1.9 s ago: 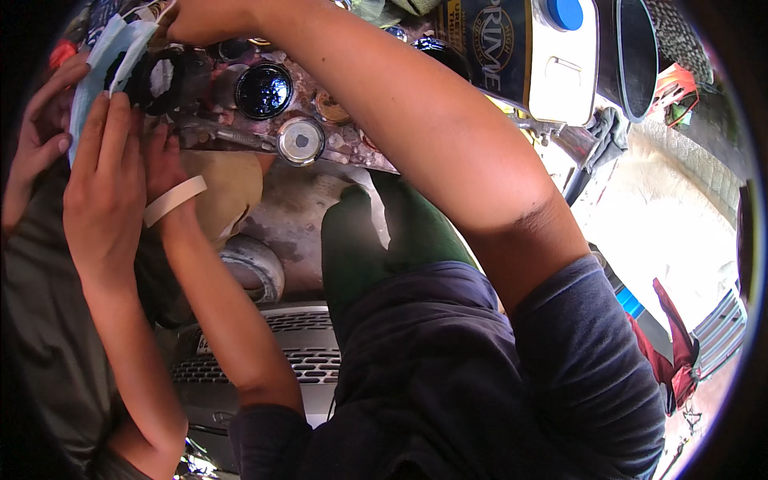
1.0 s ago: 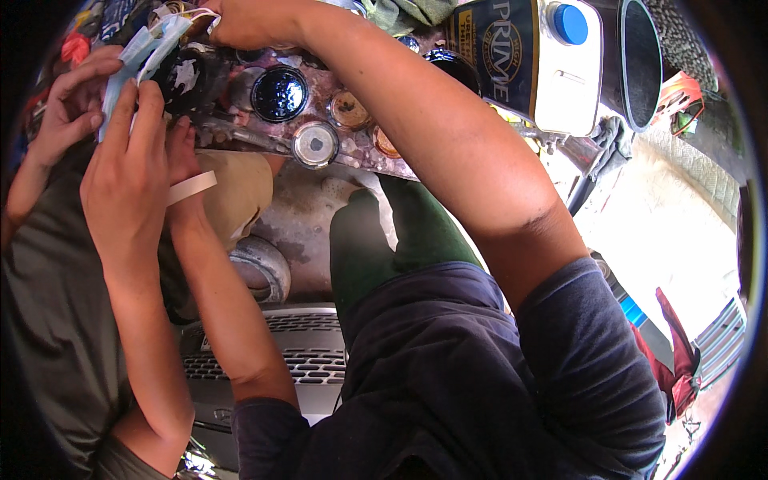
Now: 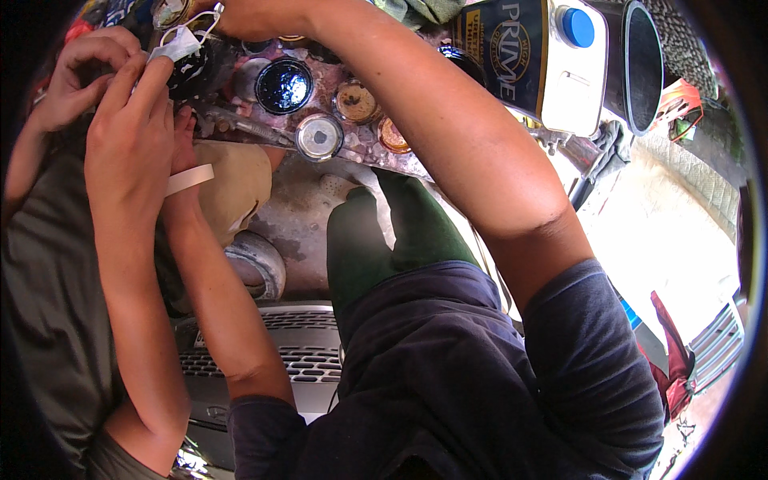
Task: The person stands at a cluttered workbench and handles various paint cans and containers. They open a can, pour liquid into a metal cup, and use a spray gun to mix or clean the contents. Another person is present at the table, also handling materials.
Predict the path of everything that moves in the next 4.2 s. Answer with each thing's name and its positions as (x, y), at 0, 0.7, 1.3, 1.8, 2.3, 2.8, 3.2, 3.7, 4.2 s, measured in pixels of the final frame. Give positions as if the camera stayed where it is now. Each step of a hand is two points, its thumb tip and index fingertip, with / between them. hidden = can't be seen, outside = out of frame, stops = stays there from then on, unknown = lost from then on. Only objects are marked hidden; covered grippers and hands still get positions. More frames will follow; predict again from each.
left hand: (153, 86)/(158, 60) (145, 96)/(151, 71) (140, 93)/(146, 66) (143, 93)/(142, 73) (152, 87)/(156, 61) (160, 96)/(163, 69) (153, 94)/(157, 69) (140, 88)/(143, 75) (143, 96)/(148, 81)

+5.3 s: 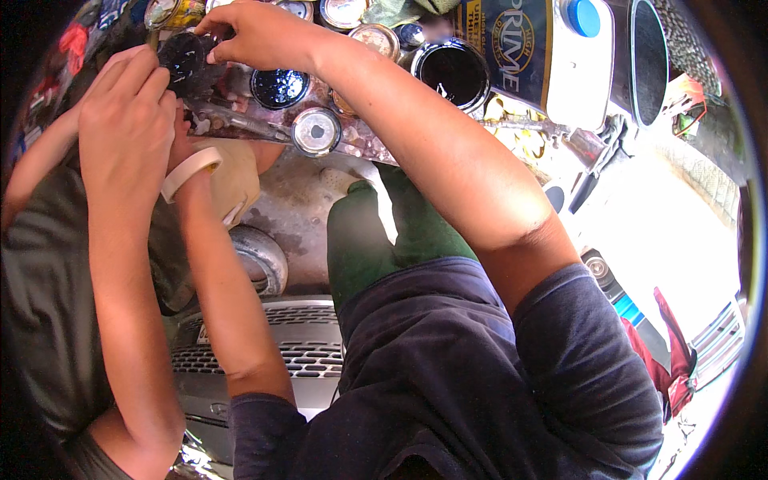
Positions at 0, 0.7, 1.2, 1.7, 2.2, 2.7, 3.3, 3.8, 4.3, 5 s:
open can of black paint: (449, 76) (449, 76) (449, 76) (449, 76) (449, 76) (449, 76) (449, 76) (434, 62) (451, 99) (483, 17)
left hand: (164, 92)/(171, 61) (172, 96)/(178, 91) (178, 99)/(163, 85) (206, 80)/(175, 97) (204, 74)/(177, 94) (208, 80)/(179, 96) (270, 187)/(224, 185) (273, 298)/(255, 292) (271, 280)/(257, 272) (287, 250)/(274, 242)
right hand: (205, 62)/(197, 35) (212, 62)/(202, 35) (212, 67)/(199, 39) (213, 66)/(201, 38) (211, 64)/(202, 32) (226, 79)/(235, 27) (435, 154)/(507, 123) (391, 76)/(485, 58) (414, 117)/(509, 96) (402, 102)/outside

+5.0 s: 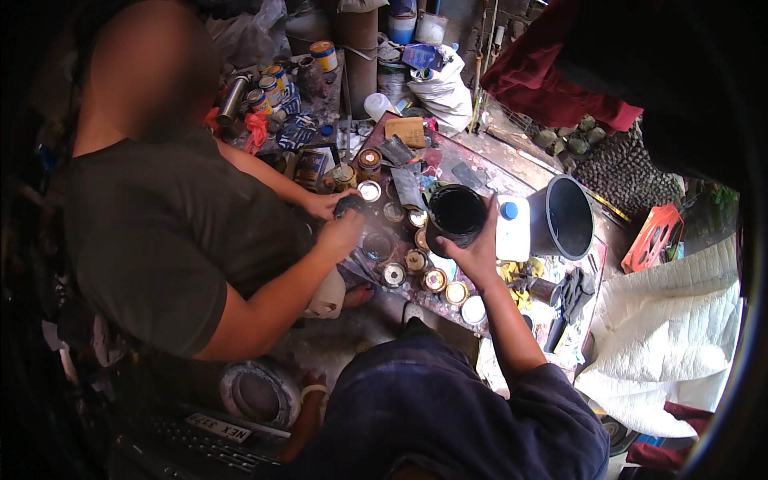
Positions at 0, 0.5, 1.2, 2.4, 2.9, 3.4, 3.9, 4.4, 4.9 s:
open can of black paint: (456, 216) (390, 188) (373, 175) (375, 184) (371, 186) (366, 187) (369, 185) (376, 187) (378, 189)
left hand: (324, 375)/(314, 368) (343, 391)/(333, 388) (360, 392)/(349, 391) (340, 390)/(332, 388) (347, 387)/(342, 385) (354, 391)/(348, 388) (348, 376)/(342, 371) (383, 252)/(375, 226) (379, 212)/(373, 211)
right hand: (442, 240)/(495, 195) (398, 217)/(396, 159) (388, 209)/(355, 163) (373, 201)/(330, 177) (376, 203)/(329, 183) (376, 205)/(326, 186) (377, 204)/(328, 185) (379, 209)/(339, 184) (379, 208)/(339, 183)

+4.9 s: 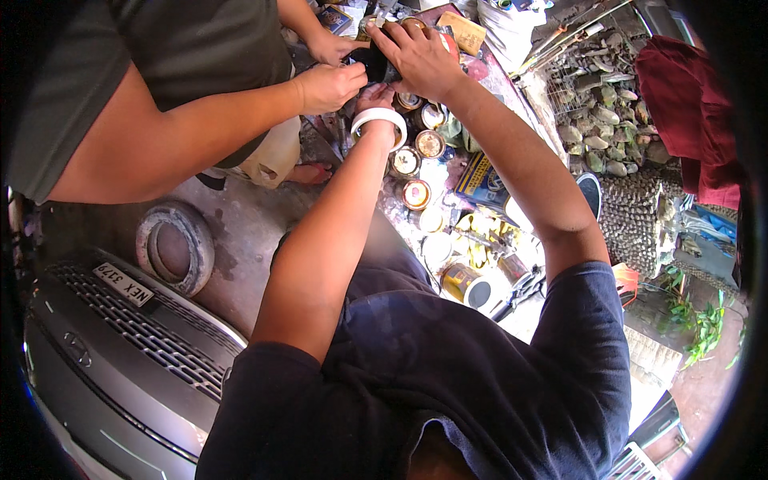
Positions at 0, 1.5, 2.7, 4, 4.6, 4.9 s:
open can of black paint: (414, 56) (412, 41) (395, 34) (400, 40) (413, 60) (487, 68)
left hand: (392, 87)/(385, 83) (379, 87)/(381, 91) (382, 89)/(382, 89) (392, 86)/(394, 92) (379, 93)/(377, 93) (374, 92)/(374, 91)
right hand: (400, 80)/(370, 25) (404, 67)/(354, 21) (365, 56)/(336, 32) (404, 67)/(348, 21) (403, 89)/(455, 32) (472, 65)/(532, 66)

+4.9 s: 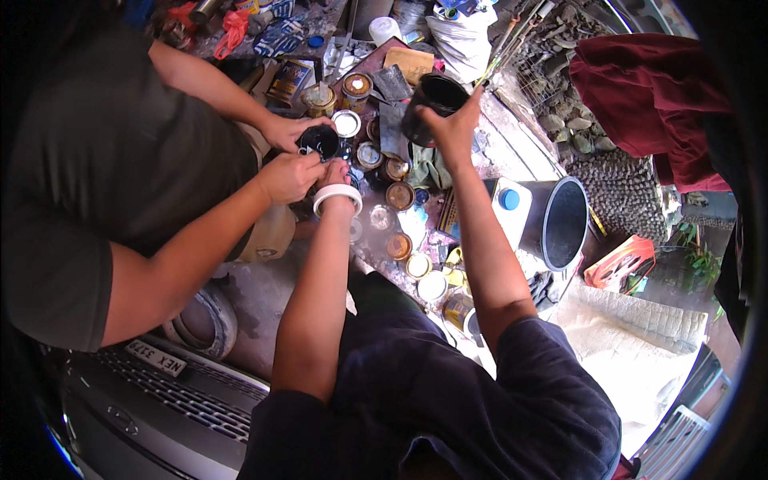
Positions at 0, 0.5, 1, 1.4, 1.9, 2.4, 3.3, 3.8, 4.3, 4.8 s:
open can of black paint: (434, 108) (470, 123) stops
left hand: (337, 160)/(336, 158) (334, 165)/(329, 164) (329, 164)/(329, 163) (325, 166)/(326, 162) (324, 228)/(321, 222) (301, 299)/(299, 296) (304, 288)/(305, 284) (308, 291)/(307, 287) stops
right hand: (418, 111)/(479, 90) (457, 117)/(500, 133) (370, 148)/(373, 142) (331, 159)/(329, 162) (333, 153)/(333, 158) (334, 152)/(336, 156) (335, 152)/(336, 151) (337, 149)/(339, 152) (336, 149)/(339, 152) (332, 146)/(333, 145)

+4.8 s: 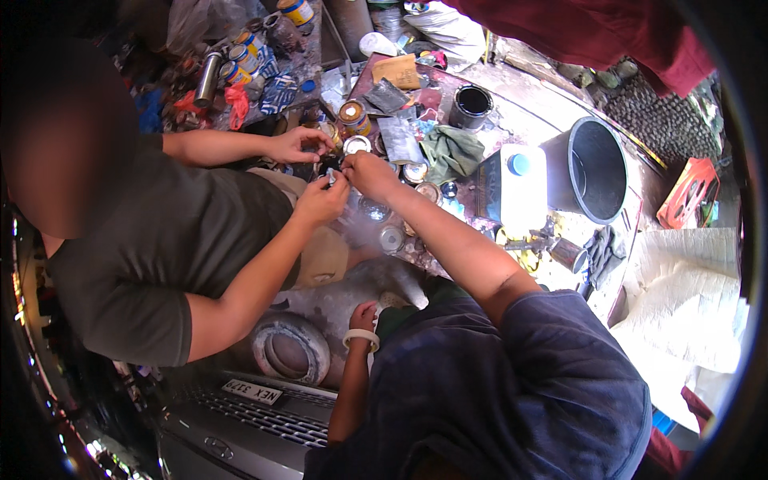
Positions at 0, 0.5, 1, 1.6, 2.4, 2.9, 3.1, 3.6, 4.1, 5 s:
flat metal stirring stick: hidden (540, 313) (540, 313) (540, 313) (546, 322) (544, 329) (542, 329) (540, 319) (541, 328) (542, 321)
left hand: (372, 307)/(373, 303) (363, 307)/(364, 304) (359, 310)/(360, 308) (370, 327)/(367, 319) (456, 277)/(450, 262) (463, 270)/(462, 265) (464, 270)/(459, 261) (474, 282)/(471, 271) (485, 309)/(482, 293) (468, 287)/(463, 273)
right hand: (346, 172)/(348, 171) (339, 173)/(342, 170) (419, 349)/(421, 343) (472, 391)/(478, 386) (546, 337)/(548, 329) (547, 353)/(546, 346) (547, 355)/(548, 349) (547, 347)/(549, 343) (550, 353)/(552, 349) (553, 344)/(552, 340)

